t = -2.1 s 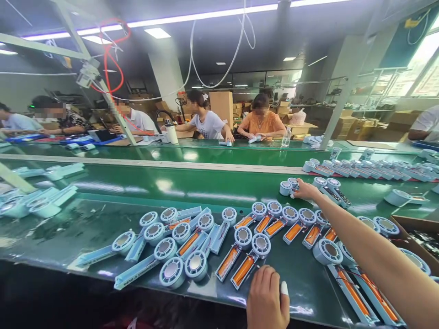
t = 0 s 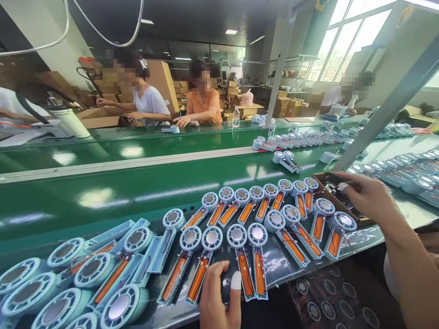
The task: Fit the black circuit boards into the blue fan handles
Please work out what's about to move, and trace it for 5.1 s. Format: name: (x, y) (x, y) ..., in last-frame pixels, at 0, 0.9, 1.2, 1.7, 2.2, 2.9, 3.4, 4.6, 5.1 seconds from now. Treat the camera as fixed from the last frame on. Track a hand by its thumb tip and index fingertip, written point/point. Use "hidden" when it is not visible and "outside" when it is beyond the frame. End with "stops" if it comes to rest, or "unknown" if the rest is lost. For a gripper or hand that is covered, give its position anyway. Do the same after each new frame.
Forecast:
black circuit board: hidden (221, 281) (226, 273) (235, 272) (238, 274) (237, 276) (227, 270) stops
left hand: (233, 278)/(230, 266) (226, 277)/(229, 271) (230, 269)/(232, 259) (245, 263)/(248, 270) (248, 273)/(245, 264) (240, 275)/(240, 267) (238, 260)/(240, 265) (229, 266)/(238, 277) (230, 272)/(239, 277)

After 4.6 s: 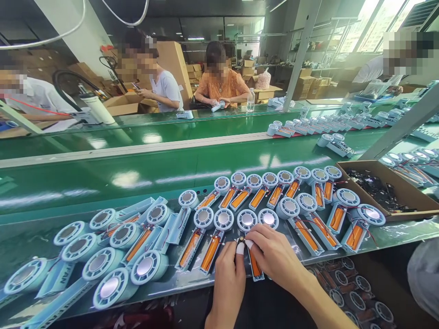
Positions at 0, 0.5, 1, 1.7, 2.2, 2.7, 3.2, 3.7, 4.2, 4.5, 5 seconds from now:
black circuit board: (239, 247) (239, 248) (234, 252) (234, 250) (234, 252) (238, 254) (232, 258) (239, 256) (227, 259) stops
left hand: (239, 245)/(247, 255) (239, 250)/(248, 256) (237, 250)/(245, 252) (233, 252)/(237, 239) (237, 250)/(241, 243) (236, 259)/(241, 243) (239, 253)/(244, 250) (233, 268)/(246, 264) (232, 258)/(234, 251) (234, 257)/(238, 249) (237, 255)/(240, 249)
right hand: (252, 239)/(245, 244) (252, 241)/(242, 240) (261, 245)/(253, 232) (249, 239)/(245, 233) (250, 243)/(241, 243) (254, 244)/(249, 251) (249, 244)/(241, 247) (252, 245)/(241, 246) (247, 242)/(239, 248) (249, 243)/(239, 247) (248, 244)/(238, 242)

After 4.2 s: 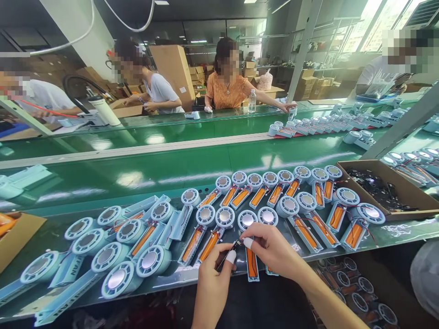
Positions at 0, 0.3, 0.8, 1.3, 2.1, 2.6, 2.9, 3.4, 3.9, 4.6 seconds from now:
light blue handheld fan with orange battery: (250, 239) (250, 239) (250, 238) (249, 238) (249, 246) (241, 242) (240, 241) (242, 244) (247, 245) (244, 240)
black circuit board: (228, 255) (229, 254) (229, 255) (239, 251) (264, 253) (262, 240) (267, 241) (263, 277) (269, 270) (263, 252)
left hand: (232, 254)/(235, 248) (234, 253)/(238, 246) (237, 250)/(240, 245) (240, 253)/(245, 246) (251, 246)/(254, 241) (241, 239)/(241, 233) (243, 239)/(236, 231) (241, 243)/(238, 234) (249, 249)/(244, 232) (241, 240)/(239, 232)
right hand: (247, 239)/(239, 244) (248, 240)/(239, 243) (247, 240)/(238, 239) (246, 236)/(243, 246) (259, 252)/(259, 247) (256, 241)/(255, 230) (259, 241)/(257, 229) (259, 287)/(261, 289) (257, 245)/(268, 279) (260, 257)/(254, 238)

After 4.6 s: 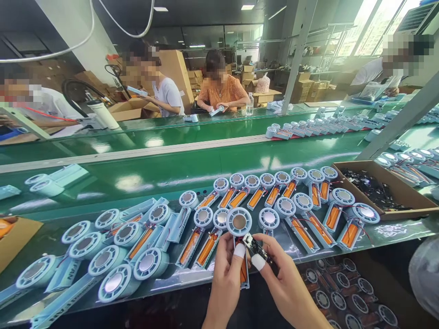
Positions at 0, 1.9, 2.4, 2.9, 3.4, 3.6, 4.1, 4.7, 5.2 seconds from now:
light blue handheld fan with orange battery: (241, 241) (246, 235) (244, 228) (238, 225) stops
black circuit board: (259, 252) (245, 242) (241, 242) (234, 238) (237, 240) (230, 242) stops
black circuit board: hidden hidden hidden (350, 173) (371, 174) (292, 232) (282, 262) (254, 244) (253, 246)
left hand: (238, 241)/(236, 233) (245, 241)/(246, 236) (246, 241)/(238, 227) (238, 237)/(232, 225) (245, 250)/(246, 236) (273, 258)/(271, 235) (274, 272)/(284, 259) (257, 241)/(262, 239) (258, 243)/(261, 240)
right hand: (257, 258)/(251, 239) (240, 282)/(236, 249) (364, 192)/(363, 193) (345, 179)/(349, 174) (366, 173)/(361, 172) (311, 224)/(301, 223) (282, 243)/(272, 242) (276, 236)/(274, 235) (278, 237)/(273, 238)

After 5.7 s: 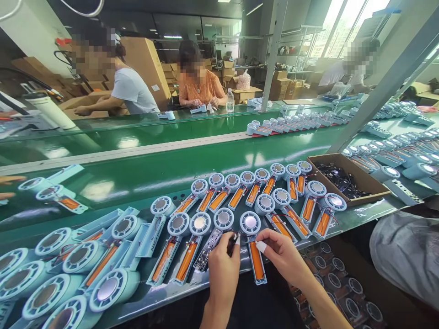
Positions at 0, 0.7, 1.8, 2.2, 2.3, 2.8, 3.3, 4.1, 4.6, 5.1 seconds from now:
black circuit board: (232, 244) (242, 247) (242, 247) (244, 248) (244, 249) (241, 251) (238, 254) (239, 256) (244, 253) (237, 258)
left hand: (234, 239)/(236, 238) (241, 250)/(249, 252) (239, 256)/(250, 258) (238, 256)/(248, 267) (238, 255)/(248, 266) (232, 266)/(246, 254) (237, 257)/(240, 247) (240, 258)/(243, 244) (239, 263)/(248, 246) (240, 257)/(245, 244)
right hand: (256, 242)/(254, 245) (260, 246)/(251, 246) (256, 247)/(251, 251) (253, 248)/(246, 249) (253, 247)/(246, 249) (244, 250)/(234, 255) (250, 241)/(248, 248) (257, 245)/(248, 249) (257, 247)/(252, 256) (256, 245)/(248, 253)

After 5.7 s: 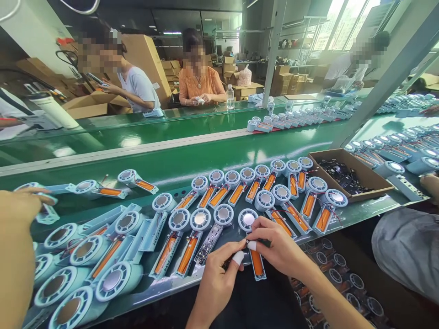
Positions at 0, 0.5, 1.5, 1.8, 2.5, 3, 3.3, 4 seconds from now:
black circuit board: (237, 251) (236, 249) (232, 246) (236, 240) (238, 244) (238, 244) (235, 250) (273, 262)
left hand: (241, 251)/(249, 244) (233, 254)/(239, 233) (224, 259)/(242, 241) (229, 251)/(236, 229) (229, 257)/(239, 241) (230, 256)/(241, 241) (231, 254)/(242, 242) (253, 244)/(251, 241)
right hand: (251, 240)/(244, 244) (257, 243)/(247, 244) (250, 235)/(244, 235) (244, 238)/(242, 240) (248, 242)/(242, 245) (248, 240)/(240, 245) (247, 240)/(237, 243) (258, 248)/(253, 244)

